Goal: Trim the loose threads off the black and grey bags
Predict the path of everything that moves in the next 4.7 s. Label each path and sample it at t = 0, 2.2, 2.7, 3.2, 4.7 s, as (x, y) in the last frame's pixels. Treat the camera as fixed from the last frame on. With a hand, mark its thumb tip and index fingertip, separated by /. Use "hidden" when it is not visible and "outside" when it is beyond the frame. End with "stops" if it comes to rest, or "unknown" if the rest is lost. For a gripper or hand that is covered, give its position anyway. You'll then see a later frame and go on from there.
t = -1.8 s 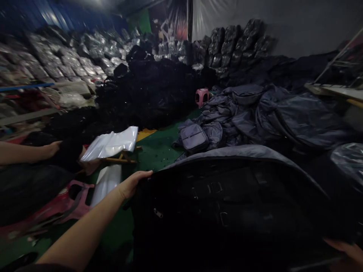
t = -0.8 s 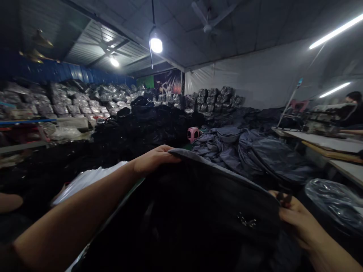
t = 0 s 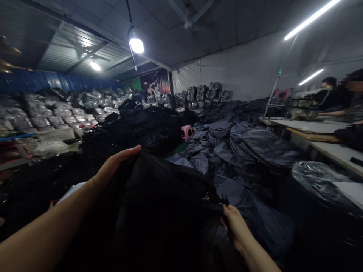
black backpack: (159, 219) (153, 236) (136, 267) outside (147, 262)
small thread snips: (224, 203) (196, 216) (186, 246) (184, 254) hidden
right hand: (218, 204)/(221, 214) (192, 213)/(184, 219) (177, 242)/(182, 245) (174, 257)/(175, 266) (180, 227)/(182, 232)

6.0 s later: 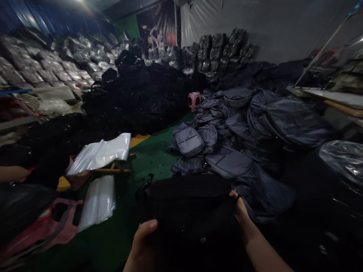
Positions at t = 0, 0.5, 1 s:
black backpack: (190, 223) (173, 223) (179, 223)
small thread snips: (235, 196) (226, 208) (233, 203)
left hand: (153, 225)/(150, 222) (132, 199)/(136, 193) (135, 212)/(141, 205)
right hand: (227, 194)/(225, 193) (215, 203)/(210, 204) (222, 190)/(211, 189)

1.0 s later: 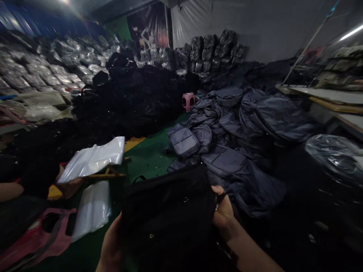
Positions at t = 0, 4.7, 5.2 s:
black backpack: (169, 223) (186, 205) (192, 201)
small thread snips: (220, 199) (248, 199) (245, 242)
left hand: (126, 216)/(132, 208) (180, 186)/(182, 184) unknown
right hand: (210, 187)/(199, 187) (235, 197)/(235, 190) (241, 226)/(231, 226)

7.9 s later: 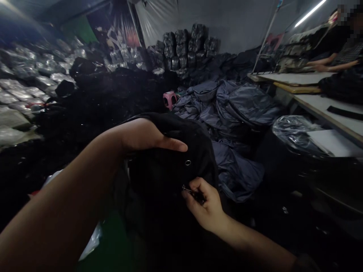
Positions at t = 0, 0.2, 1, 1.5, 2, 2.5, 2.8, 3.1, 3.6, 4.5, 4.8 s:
black backpack: (170, 193) (181, 196) (180, 217) (171, 222) (166, 224) (161, 226) (156, 229) (156, 229) (160, 224) (166, 222) (166, 223)
small thread snips: (196, 196) (201, 199) (199, 195) (187, 198) (180, 200) (172, 203) (161, 204) (163, 206) (167, 210) (166, 192) (162, 185)
left hand: (181, 149)/(178, 136) (182, 147)/(179, 135) (174, 206)/(171, 206) (162, 213)/(156, 210) (160, 210)/(161, 211) (152, 212)/(152, 212) (149, 215)/(149, 217) (147, 215)/(147, 219) (132, 198)/(125, 192) (149, 194)/(150, 192) (149, 196)/(150, 193)
right hand: (187, 197)/(193, 199) (194, 200)/(200, 203) (186, 199)/(192, 200) (175, 204)/(177, 204) (169, 207)/(172, 206) (164, 208)/(168, 201) (158, 207)/(159, 203) (155, 211)/(156, 211) (159, 221)/(163, 205) (157, 196)/(162, 200) (156, 193)/(161, 194)

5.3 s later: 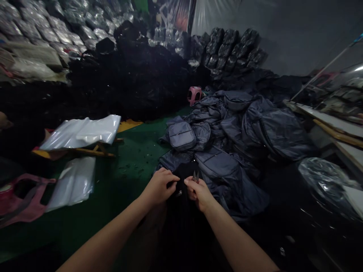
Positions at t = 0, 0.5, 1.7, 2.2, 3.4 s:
small thread snips: (196, 178) (196, 179) (195, 179) (196, 180) (200, 192)
left hand: (176, 183)/(182, 181) (178, 184)/(180, 187) (177, 196)/(179, 193) (179, 229)/(181, 232) (180, 168)/(179, 179)
right hand: (186, 181)/(189, 183) (186, 181)/(189, 183) (185, 181)/(188, 184) (187, 181)/(188, 184) (191, 192)/(192, 195)

